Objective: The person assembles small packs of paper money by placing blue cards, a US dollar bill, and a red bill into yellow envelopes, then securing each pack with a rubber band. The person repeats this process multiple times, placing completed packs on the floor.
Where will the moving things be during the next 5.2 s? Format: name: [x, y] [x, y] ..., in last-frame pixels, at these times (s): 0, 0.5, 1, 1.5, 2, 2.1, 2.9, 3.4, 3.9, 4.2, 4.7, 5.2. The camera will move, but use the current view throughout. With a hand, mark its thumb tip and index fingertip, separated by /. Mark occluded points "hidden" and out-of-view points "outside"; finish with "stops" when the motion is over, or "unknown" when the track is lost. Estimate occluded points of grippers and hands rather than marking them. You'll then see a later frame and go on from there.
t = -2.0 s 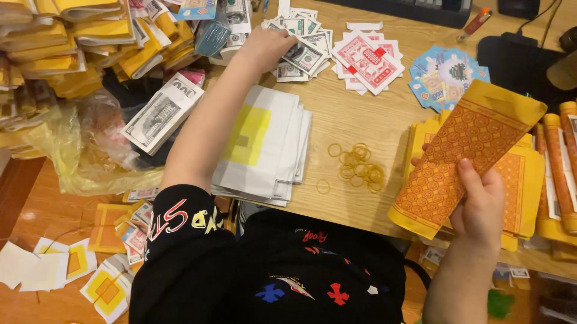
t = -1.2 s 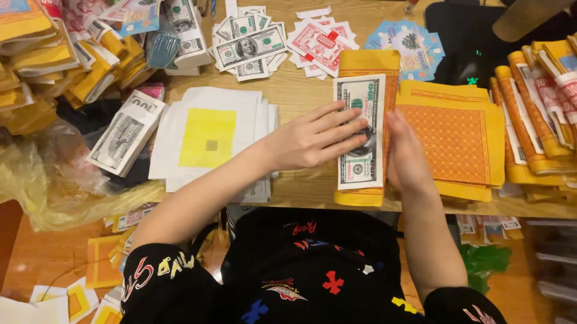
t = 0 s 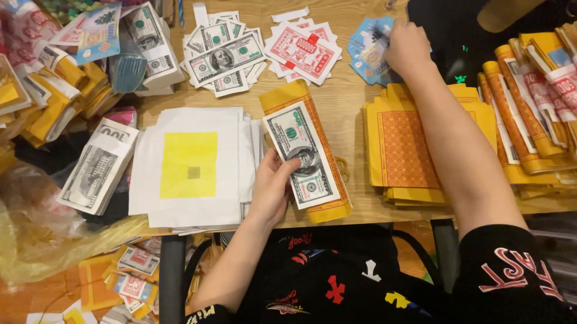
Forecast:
folded yellow patterned paper envelope: [305, 151] [298, 141] [266, 157] [261, 169] [260, 171] [258, 172] [276, 174] [281, 169] [272, 177] [279, 184] [284, 187] [283, 188]
US hundred-dollar bill: [302, 155] [291, 152] [269, 175] [258, 182] [256, 184] [253, 182] [272, 174] [281, 189] [274, 190] [278, 193] stops
blue paper banknote: [379, 50] [317, 129] [303, 168] [284, 165] [283, 166] [284, 170] hidden hidden hidden hidden hidden hidden
red and white banknote: [303, 51] [303, 51] [291, 51] [294, 50] [294, 41] [303, 35] [309, 153] [305, 186] [289, 189] stops
left hand: [300, 161]/[296, 144] [290, 153]/[288, 133] [263, 173]/[262, 159] [253, 181]/[254, 166] [252, 183]/[251, 169] [247, 181]/[248, 164] [246, 167]/[262, 146] [281, 187]/[267, 159] [265, 186]/[257, 157] [267, 184]/[260, 155] [271, 184]/[268, 156] [268, 184]/[269, 158]
right hand: [397, 47]/[400, 32] [316, 136]/[316, 149] [287, 59]/[286, 63] [269, 71]/[284, 51] [299, 62]/[292, 42] [308, 44]/[299, 41] [310, 184]/[283, 169] [313, 192]/[319, 159] [316, 167]/[310, 151] [324, 163]/[325, 162] [329, 159]/[331, 157] [330, 156]/[333, 155]

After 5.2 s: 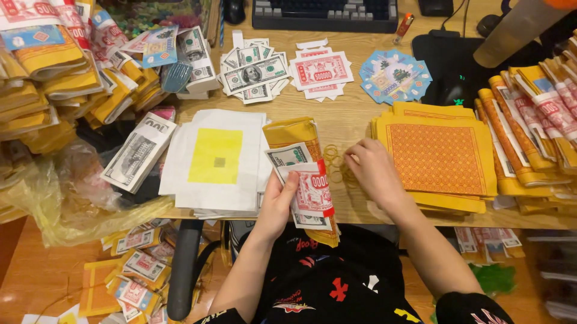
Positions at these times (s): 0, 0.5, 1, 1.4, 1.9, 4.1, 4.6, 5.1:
folded yellow patterned paper envelope: [303, 179] [315, 189] [333, 182] [333, 174] [331, 175] hidden hidden hidden
US hundred-dollar bill: [299, 185] [311, 200] [330, 194] hidden hidden hidden hidden hidden
red and white banknote: [308, 189] [321, 205] [338, 200] hidden hidden hidden hidden hidden
left hand: [290, 173]/[292, 153] [309, 182]/[315, 166] [324, 192]/[322, 172] [362, 205]/[350, 197] [283, 190]/[315, 161] [125, 244]/[142, 250] [212, 154]/[188, 147] [205, 154]/[196, 141]
right hand: [345, 159]/[348, 158] [349, 184]/[345, 185] [350, 205]/[354, 172] [366, 194]/[360, 185] [345, 174]/[340, 167] unknown

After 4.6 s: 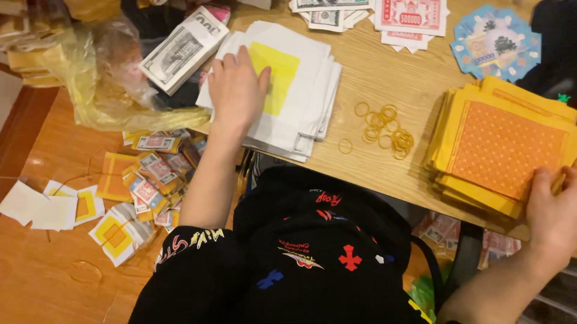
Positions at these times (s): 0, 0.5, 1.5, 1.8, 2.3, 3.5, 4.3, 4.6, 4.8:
white paper sheet with yellow square: [266, 83] [273, 80] [373, 116] [447, 109] [433, 101] [448, 161] [485, 254] [458, 183] [468, 149]
yellow paper with orange pattern: [507, 151] [506, 152] [544, 117] [528, 105] [498, 91] [471, 108] [479, 228] [431, 166] [432, 143]
left hand: [268, 66]/[242, 51] [263, 63]/[255, 45] [348, 100]/[362, 92] [484, 164]/[511, 102] [491, 178]/[492, 105] [386, 141]/[373, 131] [395, 182]/[436, 177] [424, 162]/[435, 153] [429, 154]/[422, 114]
right hand: [545, 168]/[564, 170] [565, 161]/[568, 184] [554, 158]/[567, 128] [482, 166]/[511, 127] [466, 184]/[479, 124] [524, 160]/[516, 158] [551, 214]/[521, 196] [559, 95]/[531, 70] [491, 129]/[469, 113]

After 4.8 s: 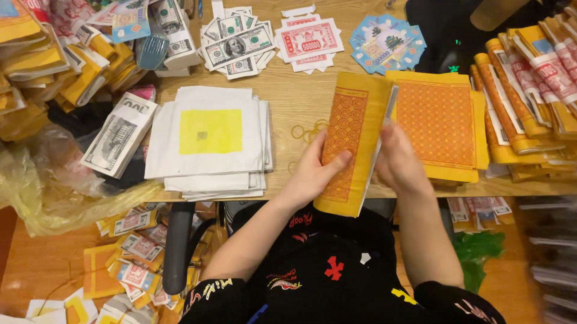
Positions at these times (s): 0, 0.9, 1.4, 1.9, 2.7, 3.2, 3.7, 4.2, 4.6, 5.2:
yellow paper with orange pattern: [355, 144] [403, 123] [364, 127] [355, 123] [301, 135] [290, 134] [288, 122] [280, 121] [254, 135] [250, 130]
US hundred-dollar bill: [238, 46] [240, 44] [357, 124] [355, 133] [303, 145] [290, 143] [284, 133] [288, 139] [255, 147] [249, 138]
blue paper banknote: [388, 44] [388, 44] [388, 44] [388, 44] [383, 38] [384, 29] [331, 96] [309, 110] hidden hidden
red and white banknote: [309, 40] [309, 40] [309, 40] [309, 40] [309, 40] [309, 40] [309, 40] [309, 40] [304, 37] [305, 21]
left hand: [351, 155]/[338, 122] [233, 62]/[243, 33] [343, 129]/[360, 125] [314, 132]/[319, 99] [300, 143]/[300, 123] [289, 139]/[288, 119] [283, 129]/[285, 112] [288, 141]/[284, 119] [252, 145]/[252, 128] [244, 137]/[244, 122]
right hand: [385, 120]/[368, 111] [396, 110]/[389, 94] [384, 101]/[364, 95] [361, 101]/[368, 77] [394, 51]/[383, 27] [392, 29]/[405, 23] [336, 92]/[331, 85] [315, 123]/[304, 111] [304, 49]/[300, 33] [314, 23]/[307, 16]

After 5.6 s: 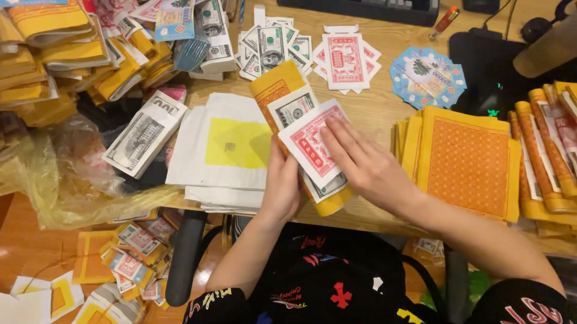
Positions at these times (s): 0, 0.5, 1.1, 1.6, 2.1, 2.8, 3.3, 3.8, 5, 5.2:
yellow paper with orange pattern: [300, 138] [311, 148] [330, 161] [321, 173] [324, 178] [328, 184] [331, 187] [324, 191] [349, 171] [346, 181]
US hundred-dollar bill: [308, 144] [318, 157] [337, 177] [325, 184] [326, 187] [329, 194] [331, 197] [323, 205] hidden hidden
red and white banknote: [320, 142] [331, 144] [343, 177] [323, 183] [324, 184] [326, 190] [329, 193] [321, 200] hidden hidden
left hand: [301, 145]/[289, 119] [312, 155]/[301, 130] [333, 180]/[322, 149] [316, 173]/[314, 152] [318, 173]/[321, 159] [327, 178]/[329, 160] [330, 183]/[334, 167] [320, 183]/[327, 173] [380, 209]/[371, 209] [371, 215]/[378, 220]
right hand: [340, 150]/[322, 130] [359, 179]/[338, 153] [347, 178]/[358, 163] [358, 169]/[361, 165] [365, 168]/[363, 162] [367, 160]/[362, 150] [353, 191]/[346, 174] [352, 208]/[350, 211] [371, 193]/[379, 184] [374, 192]/[374, 182]

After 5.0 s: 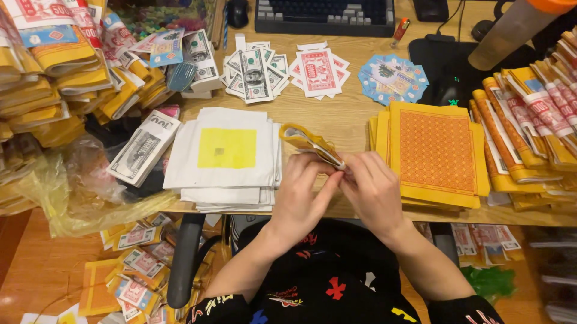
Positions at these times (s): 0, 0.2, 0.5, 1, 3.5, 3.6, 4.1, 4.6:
yellow paper with orange pattern: [312, 148] [311, 157] [337, 164] [353, 145] hidden hidden hidden hidden
white paper sheet with yellow square: [226, 148] [226, 148] [226, 148] [226, 148] [226, 147] [227, 138] [252, 141] [289, 157]
left hand: [339, 175]/[332, 176] [332, 181]/[340, 186] [264, 169]/[288, 151] [324, 165]/[314, 131] [227, 169]/[238, 150] [222, 154]/[230, 145] [229, 126]/[236, 116] [264, 153]/[279, 144]
right hand: [336, 168]/[340, 158] [339, 167]/[335, 156] [350, 162]/[354, 157] [347, 148]/[357, 130] unknown

